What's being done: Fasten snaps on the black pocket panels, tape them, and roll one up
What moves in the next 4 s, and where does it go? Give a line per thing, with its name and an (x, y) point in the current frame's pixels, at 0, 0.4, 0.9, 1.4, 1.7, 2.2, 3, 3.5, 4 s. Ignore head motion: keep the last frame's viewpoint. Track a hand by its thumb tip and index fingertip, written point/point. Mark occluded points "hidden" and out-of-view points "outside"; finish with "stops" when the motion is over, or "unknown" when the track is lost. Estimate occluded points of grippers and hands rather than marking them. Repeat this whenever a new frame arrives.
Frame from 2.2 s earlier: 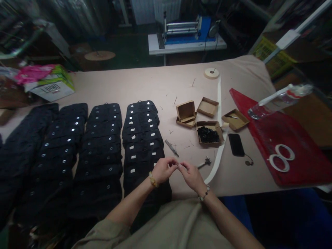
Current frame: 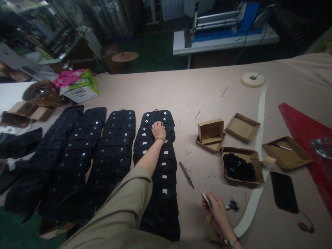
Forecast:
long cream tape strip: (258, 192) (259, 196) (259, 195) (259, 197) (264, 215) (267, 239) (262, 227) (262, 226) (260, 227)
right hand: (204, 192)/(202, 197) (205, 195)/(202, 198) (205, 195)/(202, 198) (201, 205)/(199, 205) (198, 211)/(200, 216) (190, 227)/(188, 224) (188, 223)/(194, 230) (185, 225)/(181, 217) (187, 219)/(186, 219)

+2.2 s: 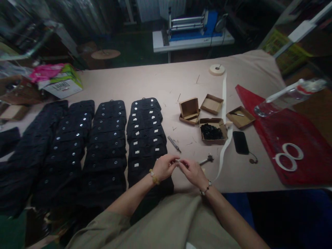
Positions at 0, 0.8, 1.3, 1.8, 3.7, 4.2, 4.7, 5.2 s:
long cream tape strip: (223, 152) (221, 148) (220, 145) (219, 147) (222, 137) (220, 136) (220, 140) (222, 145)
left hand: (178, 163)/(180, 160) (179, 166)/(176, 152) (175, 163)/(173, 151) (174, 161)/(175, 152) (136, 105)/(136, 108) (144, 109)/(140, 104) (181, 149)/(182, 147) (179, 161)/(179, 160)
right hand: (179, 163)/(178, 165) (178, 162)/(183, 169) (176, 162)/(173, 161) (177, 160)/(177, 163) (188, 149)/(187, 153) (186, 148)/(185, 150) (181, 153)/(181, 157) (178, 158)/(179, 163)

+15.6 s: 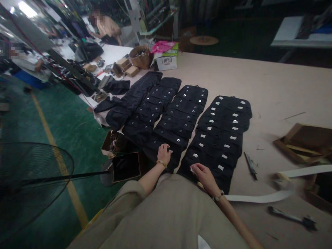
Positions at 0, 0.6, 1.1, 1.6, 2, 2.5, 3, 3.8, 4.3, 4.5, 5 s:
long cream tape strip: (267, 199) (268, 201) (267, 202) (275, 204) (278, 210) (304, 210) (301, 215) (289, 211) (274, 196) (276, 195) (274, 192)
left hand: (170, 151)/(169, 148) (155, 140)/(154, 141) (155, 141)/(153, 141) (190, 168)/(192, 162) (193, 173)/(194, 168) (191, 175)/(194, 174) (194, 175)/(197, 181) (188, 172)/(196, 162) (194, 165)/(201, 160) (182, 142)/(179, 136) (171, 134)/(172, 133)
right hand: (191, 165)/(190, 169) (192, 166)/(190, 169) (191, 166)/(190, 169) (195, 169)/(193, 169) (194, 170)/(195, 174) (194, 172)/(193, 177) (197, 170)/(199, 176) (193, 170)/(191, 173) (199, 165)/(196, 168) (203, 163)/(200, 167) (199, 164)/(196, 168)

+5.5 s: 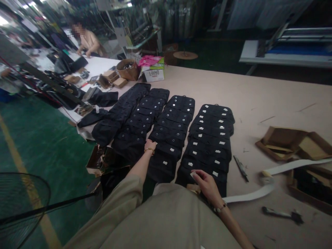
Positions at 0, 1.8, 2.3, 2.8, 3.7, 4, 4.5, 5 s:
long cream tape strip: (262, 192) (316, 188) (275, 197) (270, 194) (262, 189) (263, 190) (258, 188) (279, 205)

